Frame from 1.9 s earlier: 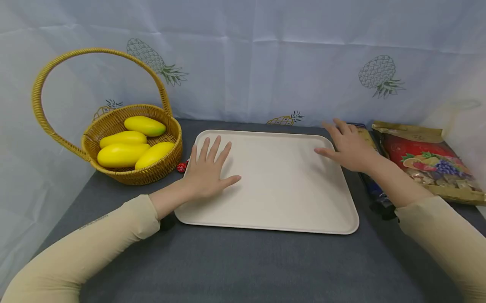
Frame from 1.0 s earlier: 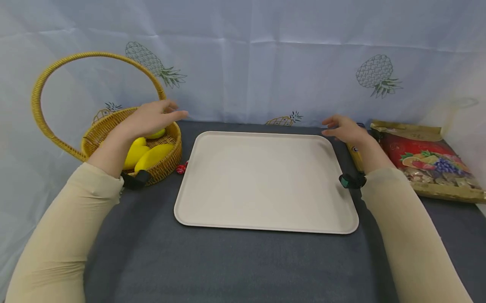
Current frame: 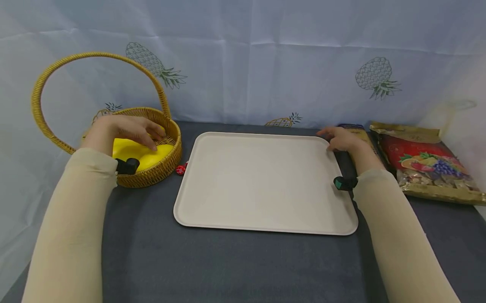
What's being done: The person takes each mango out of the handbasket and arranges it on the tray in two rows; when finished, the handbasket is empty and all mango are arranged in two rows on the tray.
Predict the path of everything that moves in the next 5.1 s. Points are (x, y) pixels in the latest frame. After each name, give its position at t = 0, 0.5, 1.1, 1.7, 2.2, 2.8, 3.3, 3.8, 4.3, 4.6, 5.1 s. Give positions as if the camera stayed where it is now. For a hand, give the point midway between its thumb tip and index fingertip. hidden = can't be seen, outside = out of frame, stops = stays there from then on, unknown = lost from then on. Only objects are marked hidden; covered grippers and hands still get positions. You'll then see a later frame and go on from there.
yellow mango: (156, 157) (156, 157) (155, 156) (156, 150) (162, 128) (216, 120) (259, 126) (282, 137) (288, 146) stops
left hand: (160, 140) (162, 150) (156, 154) (157, 144) (164, 118) (217, 106) (258, 115) (281, 130) (289, 141) stops

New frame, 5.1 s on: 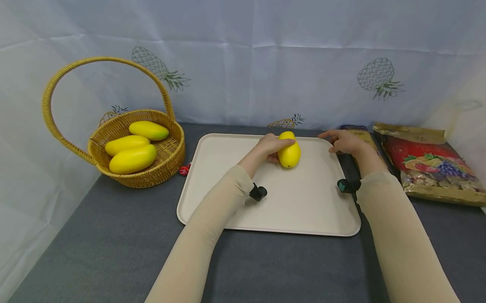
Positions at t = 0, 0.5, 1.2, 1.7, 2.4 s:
left hand: (289, 144) (289, 144) (278, 129) (266, 110) (222, 84)

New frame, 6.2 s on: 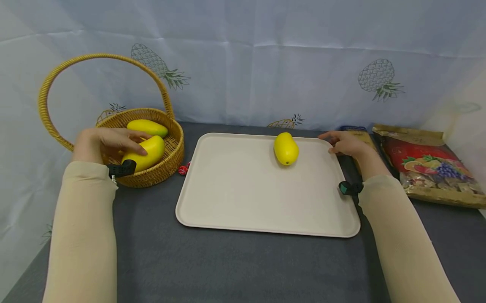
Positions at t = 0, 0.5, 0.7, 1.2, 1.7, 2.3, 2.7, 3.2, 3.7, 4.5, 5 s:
yellow mango: (144, 154) (151, 138) (158, 128) (197, 118) (230, 125) (254, 136) (261, 138) (262, 142) (261, 146) (258, 145) (256, 145)
left hand: (147, 145) (150, 126) (158, 116) (197, 106) (230, 114) (254, 125) (260, 127) (259, 136) (260, 140) (255, 140) (247, 126)

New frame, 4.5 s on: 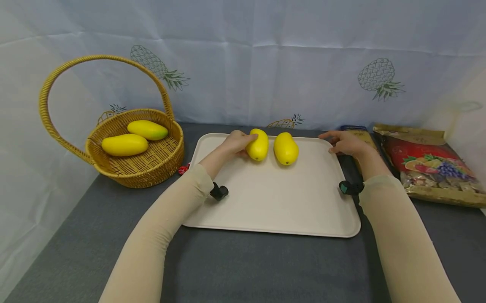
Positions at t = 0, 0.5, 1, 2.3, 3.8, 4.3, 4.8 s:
left hand: (255, 140) (246, 126) (237, 109) (155, 93) (152, 122) (151, 124) (149, 128)

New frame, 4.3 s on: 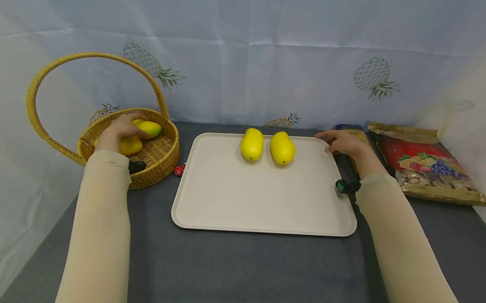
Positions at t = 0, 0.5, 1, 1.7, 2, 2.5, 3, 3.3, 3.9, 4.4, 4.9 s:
yellow mango with green tip: (147, 129) (149, 131) (149, 132) (151, 118) (161, 117) (199, 116) (237, 136) (255, 149) (280, 173) (289, 183) (293, 190)
left hand: (145, 124) (143, 128) (142, 128) (147, 118) (161, 115) (197, 112) (237, 128) (256, 141) (280, 166) (291, 177) (295, 185)

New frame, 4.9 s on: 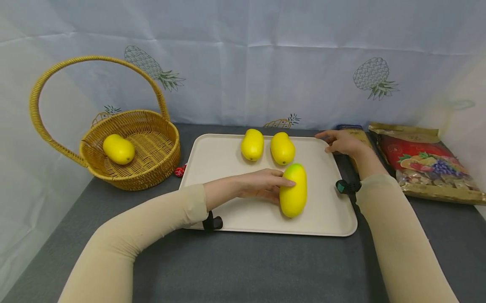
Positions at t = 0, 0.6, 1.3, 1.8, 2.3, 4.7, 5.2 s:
yellow mango with green tip: (293, 190) (290, 192) (286, 190) stops
left hand: (295, 185) (287, 187) (279, 186) (272, 181) (257, 151) unknown

